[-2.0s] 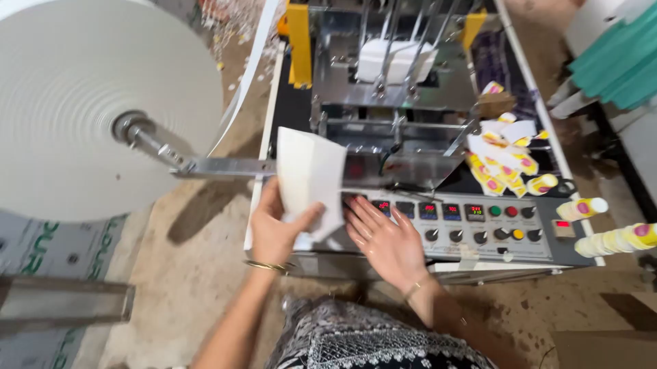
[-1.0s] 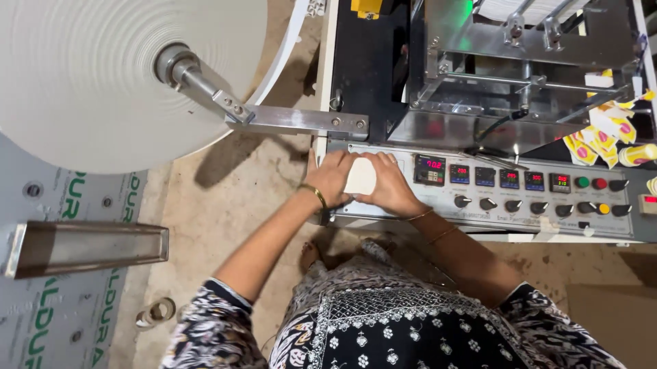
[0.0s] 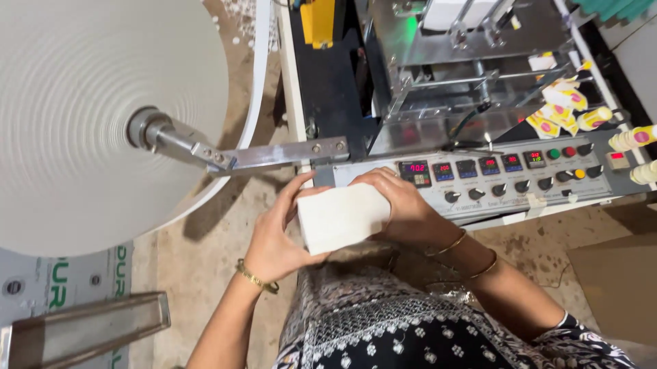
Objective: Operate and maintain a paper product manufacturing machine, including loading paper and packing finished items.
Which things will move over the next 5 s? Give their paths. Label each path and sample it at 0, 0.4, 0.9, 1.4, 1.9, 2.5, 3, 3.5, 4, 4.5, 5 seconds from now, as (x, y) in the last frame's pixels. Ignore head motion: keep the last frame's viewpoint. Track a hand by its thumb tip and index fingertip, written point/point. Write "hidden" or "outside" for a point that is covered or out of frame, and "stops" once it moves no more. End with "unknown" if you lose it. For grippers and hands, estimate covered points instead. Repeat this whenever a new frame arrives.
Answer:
stack of paper cup blanks: (343, 217) (305, 209) (194, 178) (188, 179) (297, 195) (316, 205) (381, 132) (375, 155) (366, 185) (346, 291) (427, 312)
left hand: (335, 250)/(317, 185) (296, 222)/(254, 196) (214, 192)/(164, 181) (216, 198)/(160, 182) (295, 218)/(252, 183) (295, 238)/(278, 175) (245, 175)/(285, 142) (244, 181)/(284, 155) (325, 243)/(283, 168) (311, 300)/(323, 290) (395, 314)/(409, 313)
right hand: (356, 231)/(355, 188) (353, 162)/(309, 161) (308, 187)/(260, 198) (345, 181)/(304, 183) (357, 166)/(322, 166) (344, 243)/(345, 150) (391, 186)/(429, 127) (381, 197)/(416, 143) (375, 221)/(404, 161) (372, 300)/(374, 293) (451, 339)/(447, 329)

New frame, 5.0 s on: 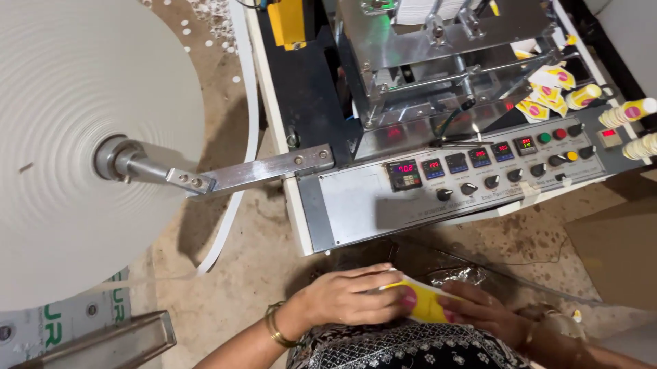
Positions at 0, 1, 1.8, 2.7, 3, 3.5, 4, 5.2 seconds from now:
stack of paper cup blanks: (421, 299) (346, 193) (336, 167) (333, 197) (340, 203) (334, 210) (351, 199) (318, 160)
left hand: (389, 307)/(402, 304) (327, 220)/(324, 182) (308, 162)/(268, 118) (308, 213)/(311, 171) (333, 227)/(325, 181) (325, 235)/(299, 177) (346, 235)/(309, 180) (304, 206)/(286, 119)
right hand: (448, 322)/(442, 313) (369, 213)/(364, 179) (391, 237)/(381, 162) (342, 212)/(334, 178) (344, 220)/(338, 184) (355, 230)/(347, 186) (412, 136)/(358, 121) (344, 206)/(359, 127)

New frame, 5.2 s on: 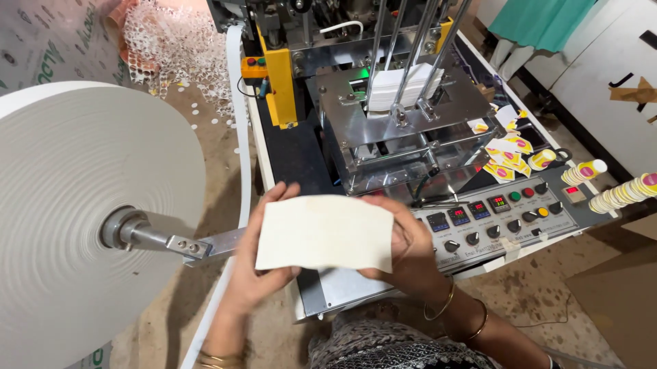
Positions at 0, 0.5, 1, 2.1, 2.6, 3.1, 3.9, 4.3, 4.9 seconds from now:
stack of paper cup blanks: (325, 235) (354, 217) (364, 235) (360, 286) (370, 179) (384, 25) (366, 57) (365, 65) (373, 61)
left hand: (313, 278)/(297, 202) (232, 230)/(277, 174) (345, 300)/(319, 223) (339, 311)/(337, 271) unknown
right hand: (351, 274)/(359, 204) (385, 247)/(405, 180) (386, 263)/(395, 210) (391, 301)/(380, 263) unknown

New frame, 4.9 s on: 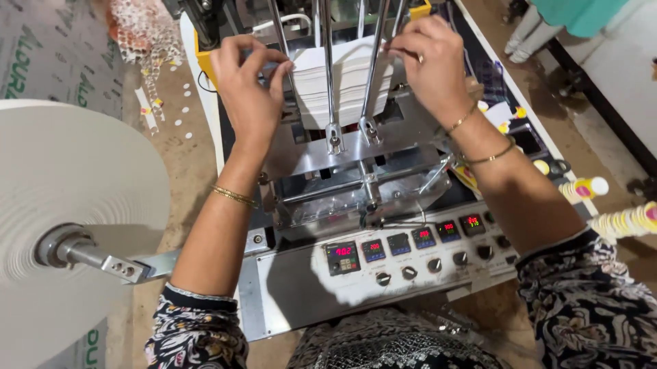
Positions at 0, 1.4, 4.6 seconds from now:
stack of paper cup blanks: (340, 70) hidden outside
left hand: (291, 63)/(281, 58) (627, 64)/(630, 62) outside
right hand: (391, 49)/(393, 41) outside outside

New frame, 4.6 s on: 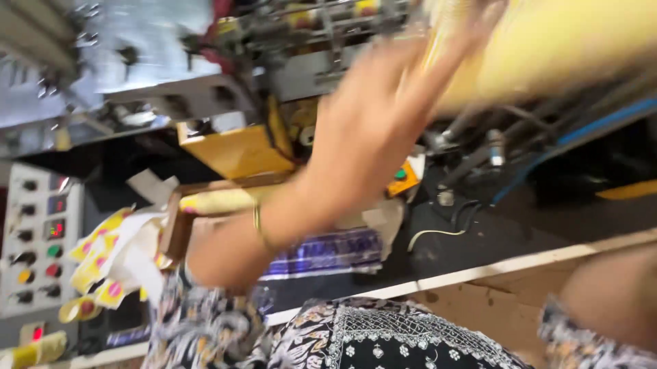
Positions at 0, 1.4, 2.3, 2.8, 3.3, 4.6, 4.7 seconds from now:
stack of yellow paper cups: (549, 51) (294, 234) (300, 227) stops
clear plastic sleeve with purple print: (323, 251) (323, 251) (311, 256) (308, 255) (308, 255) (345, 315) (323, 311)
left hand: (401, 108)/(442, 48) (279, 229)/(283, 211) (266, 270)/(274, 262) (263, 265)/(258, 245) (242, 265)/(248, 242) (202, 292)/(209, 280) (187, 289)/(195, 278)
right hand: (565, 179)/(577, 157) (345, 231)/(355, 214) (329, 277)/(327, 270) (325, 238)/(325, 237) (336, 237)/(337, 238) (437, 344)/(451, 323) (444, 339)/(448, 321)

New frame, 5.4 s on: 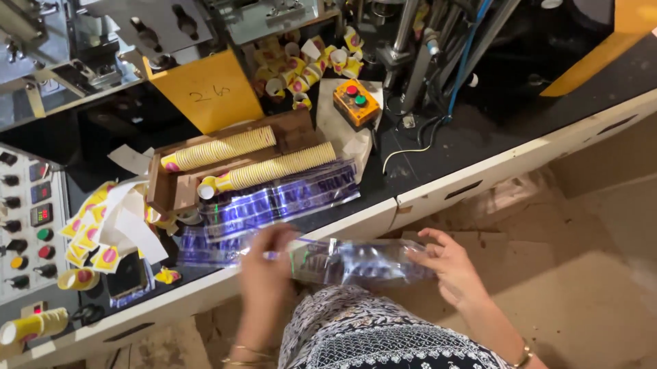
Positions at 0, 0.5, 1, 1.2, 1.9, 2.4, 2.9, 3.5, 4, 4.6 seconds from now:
stack of yellow paper cups: (219, 150) (219, 150) (219, 150) (219, 150) (219, 150) (230, 170) (234, 172) (245, 227) (324, 263) (356, 299)
clear plastic sleeve with purple print: (349, 261) (349, 243) (363, 270) (363, 272) (346, 233) (322, 218) (314, 218) (276, 184) (336, 170) (336, 208)
left hand: (299, 238)/(290, 229) (376, 258)/(373, 245) (375, 263)/(377, 251) (343, 241)/(339, 243) (244, 229)/(233, 216) (182, 187)/(179, 173) (182, 185)/(183, 171) (209, 143)/(228, 121) (302, 178)/(315, 147) (324, 251)/(300, 229)
right hand: (411, 254)/(415, 234) (390, 252)/(385, 239) (391, 255)/(386, 244) (391, 264)/(385, 263) (340, 180)/(334, 181) (304, 157)/(302, 159) (316, 168)/(314, 172) (310, 148)/(298, 148) (317, 125)/(332, 125) (368, 242)/(380, 249)

